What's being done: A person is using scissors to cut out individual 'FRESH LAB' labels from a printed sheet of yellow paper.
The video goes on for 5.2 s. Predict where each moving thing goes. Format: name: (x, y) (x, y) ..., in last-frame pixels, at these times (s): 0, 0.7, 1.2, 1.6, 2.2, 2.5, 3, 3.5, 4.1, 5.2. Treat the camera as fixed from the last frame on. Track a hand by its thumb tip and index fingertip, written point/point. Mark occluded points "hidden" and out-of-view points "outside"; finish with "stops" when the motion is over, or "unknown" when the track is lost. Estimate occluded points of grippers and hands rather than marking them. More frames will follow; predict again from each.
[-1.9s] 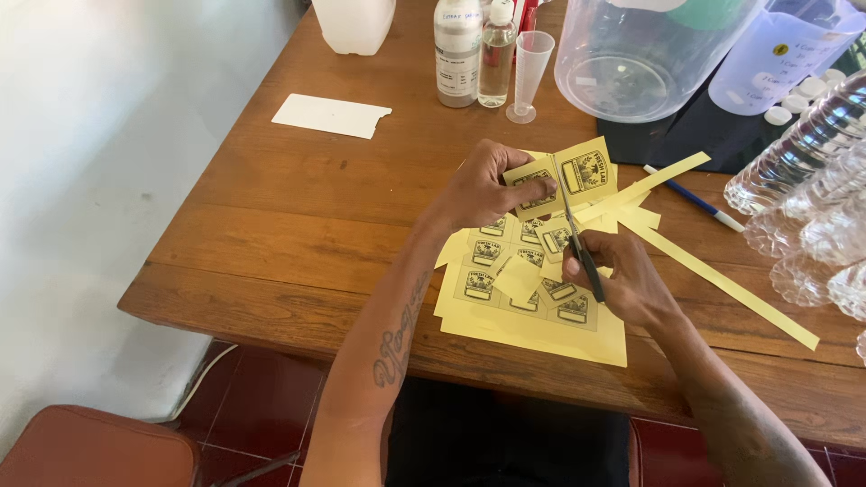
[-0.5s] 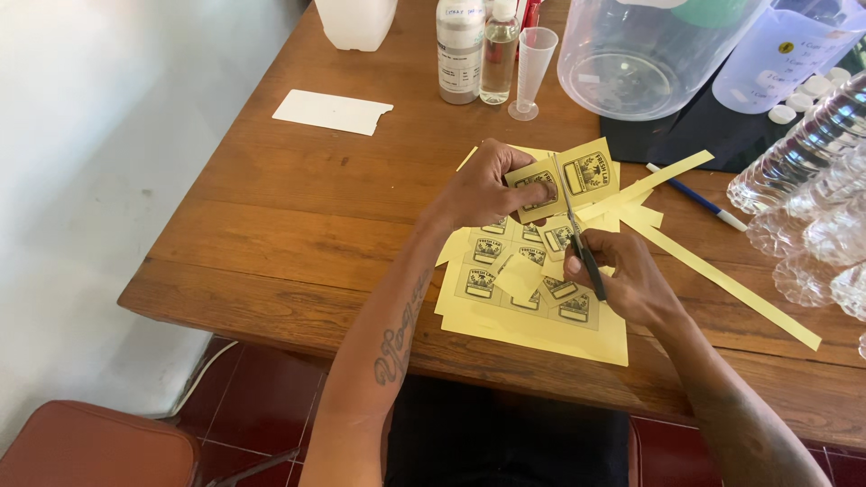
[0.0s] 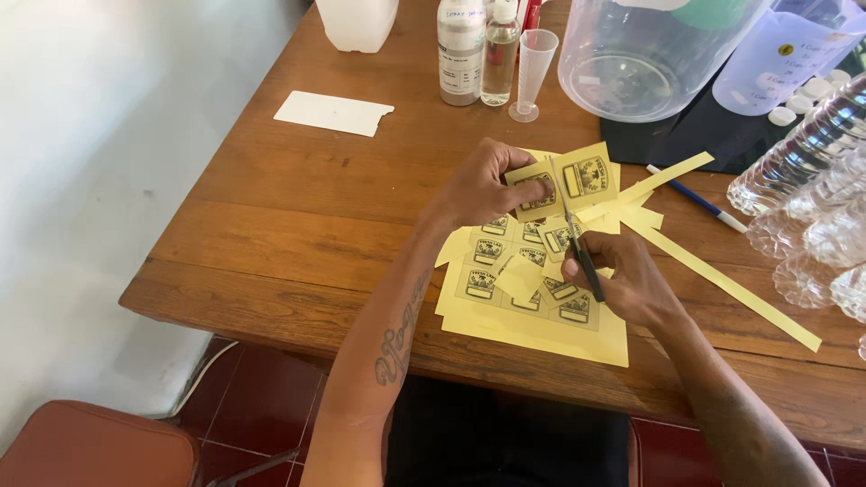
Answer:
small yellow two-label piece: (560, 183) (561, 187) (560, 187) (563, 186) (563, 192) (564, 191) (565, 190) (566, 195) stops
left hand: (548, 194)/(544, 196) (551, 198)/(544, 204) (548, 196)/(542, 201) (546, 195)/(542, 198) (560, 204)/(553, 209) (561, 203)/(551, 209) (560, 202)/(551, 206) (561, 204)/(554, 209) (560, 205)/(559, 206) (558, 208)/(561, 205)

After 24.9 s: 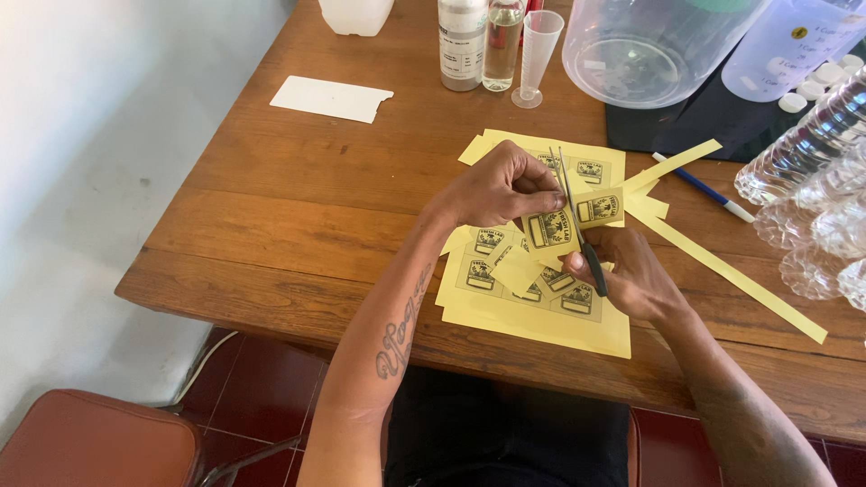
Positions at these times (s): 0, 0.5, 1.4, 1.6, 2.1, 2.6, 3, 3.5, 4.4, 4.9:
black-handled scissors: (580, 238) (577, 235) (555, 210) (562, 206) (634, 190) (640, 184) (657, 171) (662, 200) (659, 257) (589, 294)
small yellow two-label piece: (571, 219) (549, 227) hidden hidden hidden hidden hidden hidden hidden hidden
full yellow label sheet: (518, 234) (518, 234) (532, 212) (538, 212) (546, 159) (476, 78) (520, 124) (559, 157) (527, 37) (506, 69)
left hand: (565, 202)/(568, 203) (562, 205)/(565, 206) (491, 190)/(474, 172) (505, 176)/(482, 148) (531, 126)/(528, 110) (406, 58)/(395, 26) (494, 89)/(492, 73) (503, 87)/(498, 62) (478, 79)/(479, 124) (484, 94)/(481, 81)
right hand: (551, 244)/(564, 269) (552, 247)/(570, 275) (561, 252)/(585, 232) (578, 249)/(606, 230) (602, 186)/(605, 211) (599, 205)/(628, 173) (618, 187)/(652, 171) (605, 187)/(651, 166) (690, 297)/(687, 244) (586, 324)/(597, 338)

